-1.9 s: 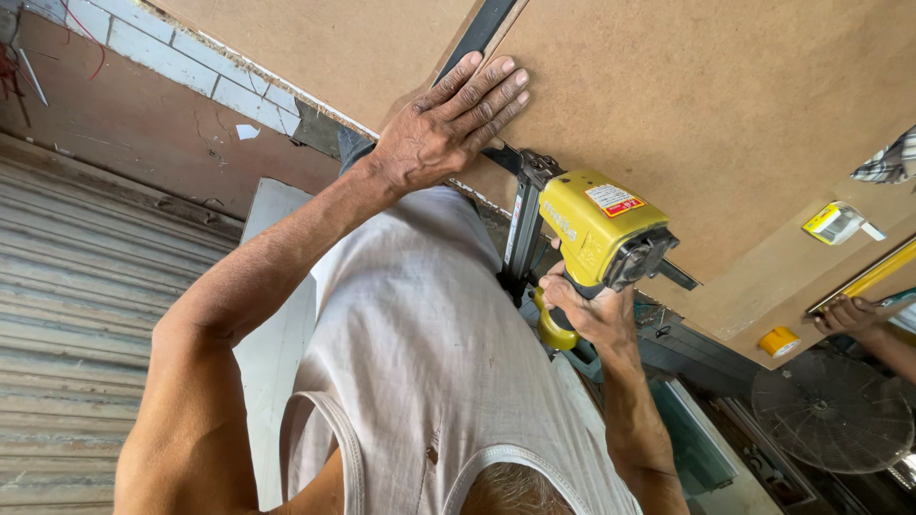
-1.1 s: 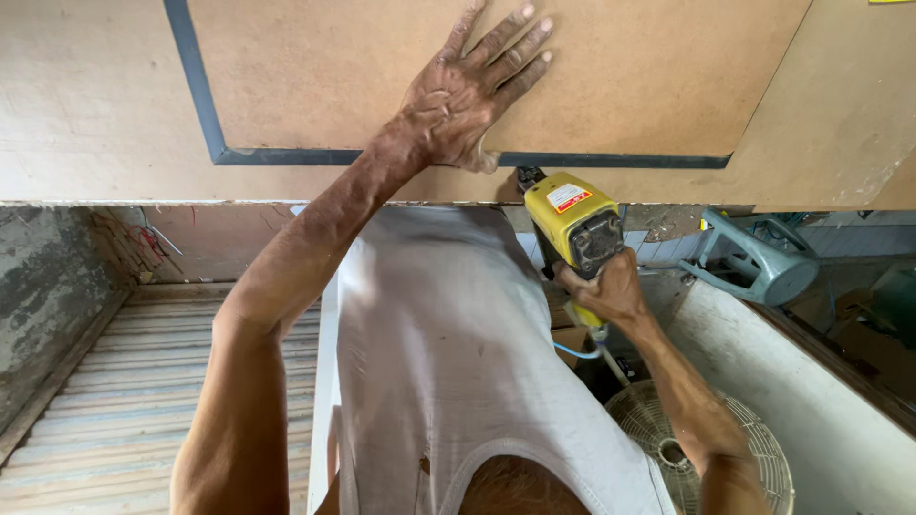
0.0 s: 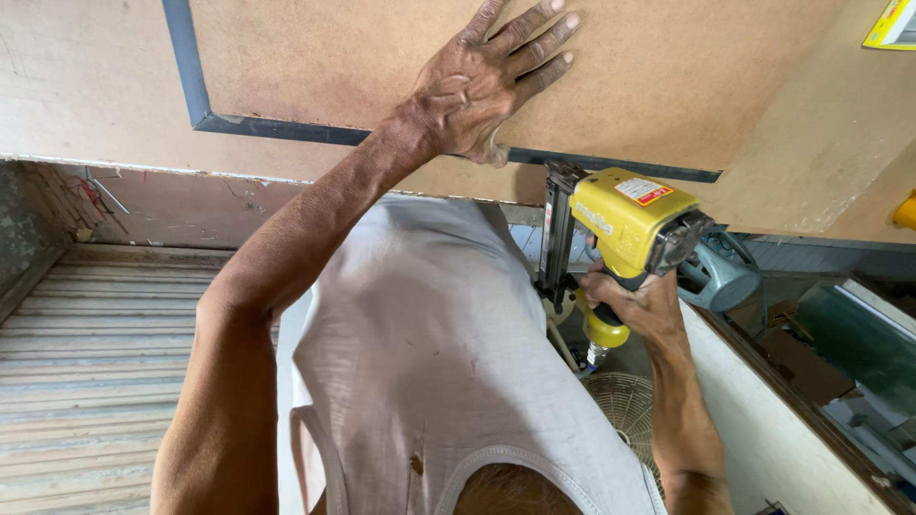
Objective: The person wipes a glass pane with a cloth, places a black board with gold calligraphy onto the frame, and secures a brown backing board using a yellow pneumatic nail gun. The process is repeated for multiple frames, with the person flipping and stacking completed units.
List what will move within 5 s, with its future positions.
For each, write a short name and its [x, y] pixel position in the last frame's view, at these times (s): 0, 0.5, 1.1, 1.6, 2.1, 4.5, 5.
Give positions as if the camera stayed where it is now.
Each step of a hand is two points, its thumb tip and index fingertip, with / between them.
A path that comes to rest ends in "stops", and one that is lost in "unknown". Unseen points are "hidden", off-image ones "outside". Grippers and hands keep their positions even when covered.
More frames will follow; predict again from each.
yellow pneumatic nail gun: [624, 232] [726, 235] [735, 223] [800, 210] [826, 101] stops
black picture frame with brown backing: [472, 50] [472, 50] [472, 50] [472, 50] outside hidden hidden
left hand: [493, 157]/[567, 51] [612, 168]/[691, 95] [614, 171]/[687, 98] [620, 177]/[690, 95] outside [711, 241]/[719, 224] [714, 245]/[721, 229]
right hand: [591, 283]/[598, 248] [682, 276]/[691, 246] [696, 268]/[699, 233] [764, 243]/[763, 213] [774, 61]/[810, 33] unknown

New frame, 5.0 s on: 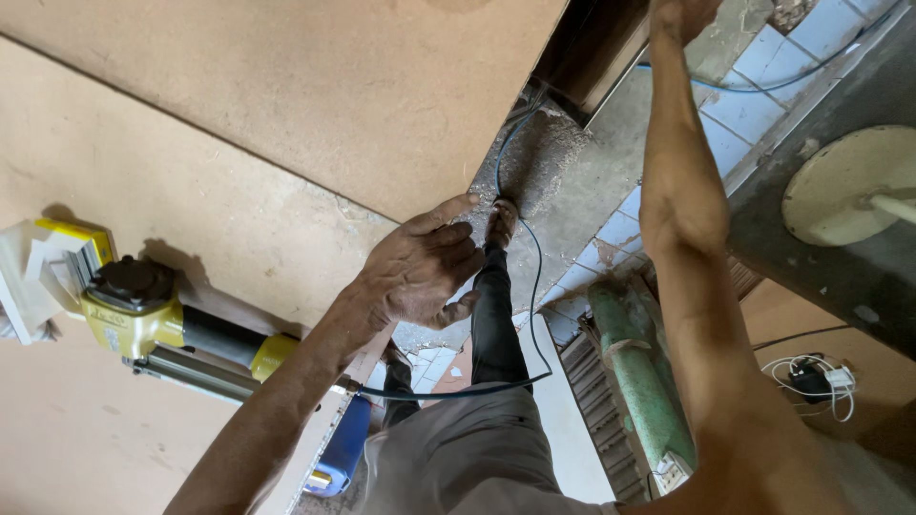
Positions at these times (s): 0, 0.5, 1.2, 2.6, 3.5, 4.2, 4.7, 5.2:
black picture frame with glass and white inner border: [286, 122] hidden hidden hidden [155, 460] [173, 403] [172, 429] [169, 439]
plaid cloth: outside outside outside outside hidden hidden [223, 375] outside
left hand: [474, 294]/[455, 268] [489, 271]/[469, 246] outside outside outside/[181, 514] outside outside outside/[133, 508]

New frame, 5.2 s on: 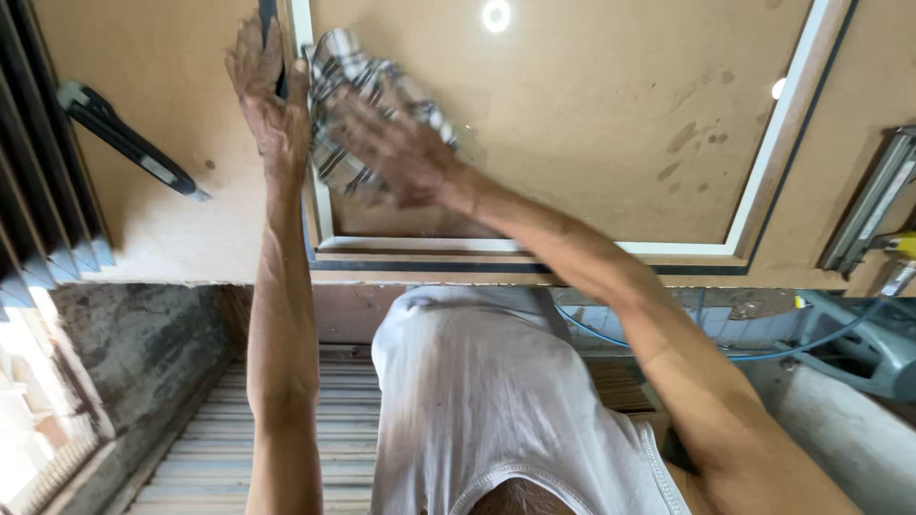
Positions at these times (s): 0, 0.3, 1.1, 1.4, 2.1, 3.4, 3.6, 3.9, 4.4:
black picture frame with glass and white inner border: [551, 100] [516, 88] [513, 58] [518, 54] [546, 67] hidden hidden hidden [546, 103]
plaid cloth: [369, 114] [578, 140] [668, 170] [724, 32] outside outside [404, 140] [575, 150] [360, 148]
left hand: [303, 58]/[276, 21] [305, 63]/[275, 26] [290, 80]/[270, 33] [287, 80]/[261, 41] [308, 54]/[282, 19] unknown
right hand: [363, 199]/[338, 128] [543, 167]/[576, 119] [647, 189]/[708, 149] [677, 68]/outside [609, 45]/outside [387, 126]/[358, 77] [397, 205]/[366, 200] [554, 213]/[555, 208] [342, 213]/[344, 171]

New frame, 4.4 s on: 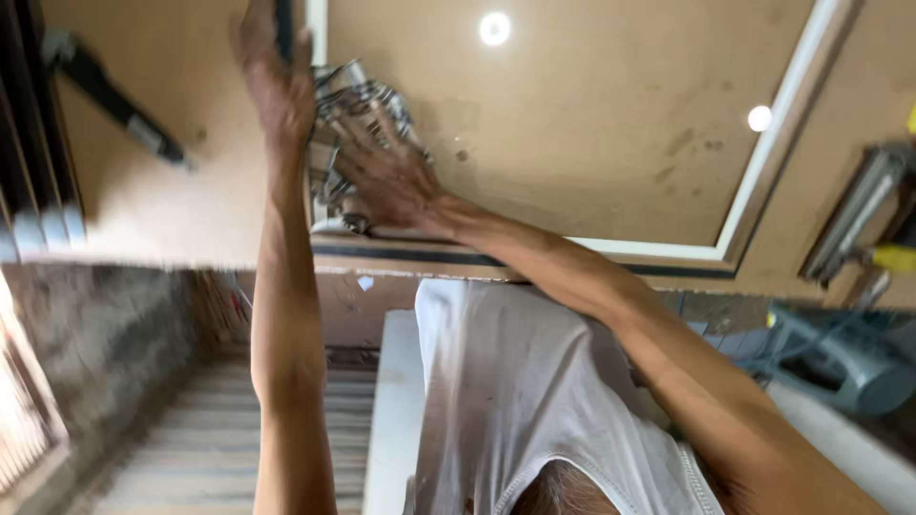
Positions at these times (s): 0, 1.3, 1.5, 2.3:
black picture frame with glass and white inner border: [551, 100] [568, 54] [569, 44] [565, 66]
plaid cloth: [358, 136] outside outside outside
left hand: [304, 22]/outside [302, 40]/[282, 9] [307, 44]/[282, 11] [311, 31]/outside
right hand: [336, 199]/[341, 157] outside [391, 16]/outside [593, 89]/[593, 23]

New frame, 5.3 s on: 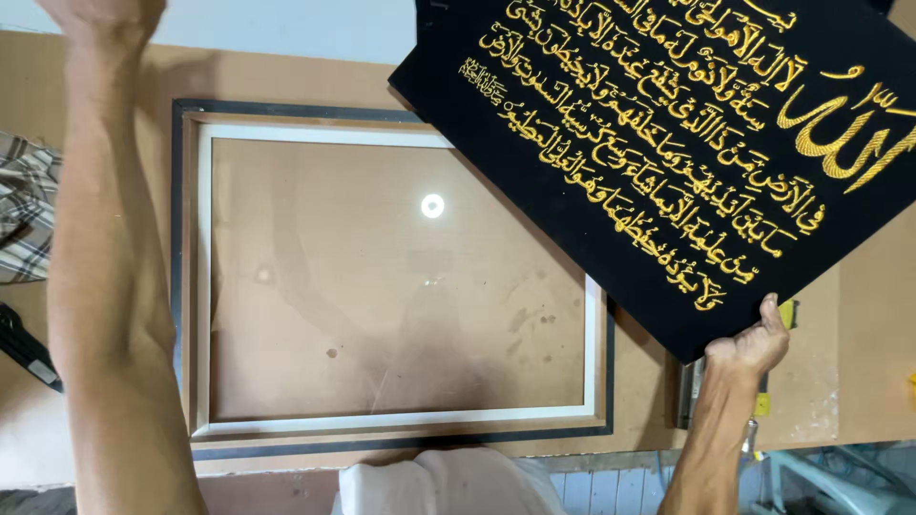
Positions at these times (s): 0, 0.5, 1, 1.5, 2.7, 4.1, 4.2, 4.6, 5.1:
black gold-calligraphy board with brown back: [673, 150] [627, 73] [430, 124] [387, 278] [401, 314] [414, 330] [410, 309] [369, 311] [352, 302]
right hand: [772, 293]/[766, 273] [878, 159]/[870, 190] [726, 15]/outside [657, 280]/[629, 269] [588, 349]/[610, 327] [585, 370]/[607, 349] [589, 366]/[611, 345] [621, 368]/[620, 357] [623, 373]/[620, 367]

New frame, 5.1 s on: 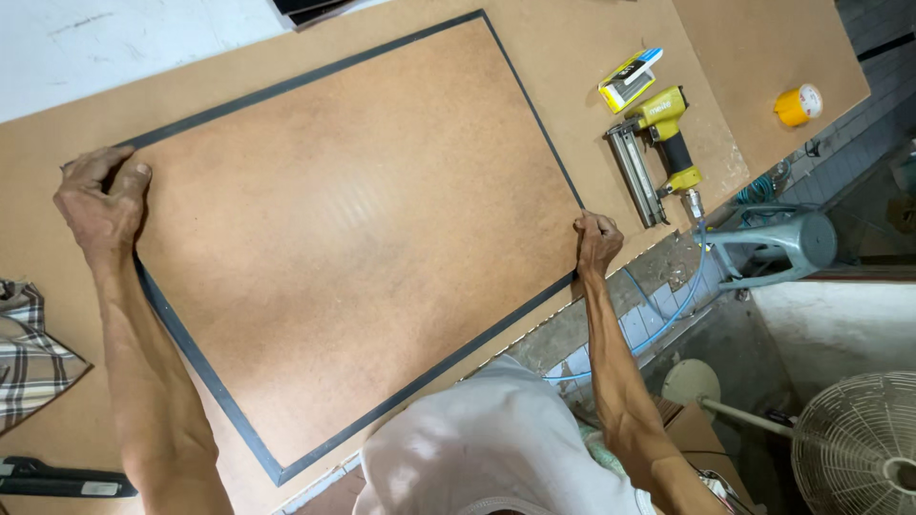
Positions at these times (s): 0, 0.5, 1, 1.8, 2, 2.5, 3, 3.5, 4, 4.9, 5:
black picture frame with glass and white inner border: [358, 236] [358, 236] [373, 229] [362, 213] [359, 217] [355, 211] [375, 219] [345, 228] [366, 211] [339, 225] [339, 225]
black gold-calligraphy board with brown back: [358, 236] [358, 237] [373, 229] [363, 212] [361, 215] [357, 209] [375, 218] [344, 229] [366, 211] [339, 225] [339, 225]
left hand: [141, 167]/[131, 137] [138, 163]/[121, 139] [343, 423]/[238, 415] [372, 403]/[275, 399] [434, 375]/[382, 336] [441, 369]/[409, 330] [253, 226]/[169, 243] [181, 173]/[124, 136] unknown
right hand: [583, 215]/[578, 214] [579, 218]/[578, 211] [431, 75]/[456, 16] [347, 124]/[329, 44] [277, 142]/[271, 64] [277, 124]/[277, 64] [454, 217]/[465, 170] [539, 185]/[557, 166] [518, 175]/[544, 147] [544, 301]/[542, 263] [587, 256]/[597, 222]

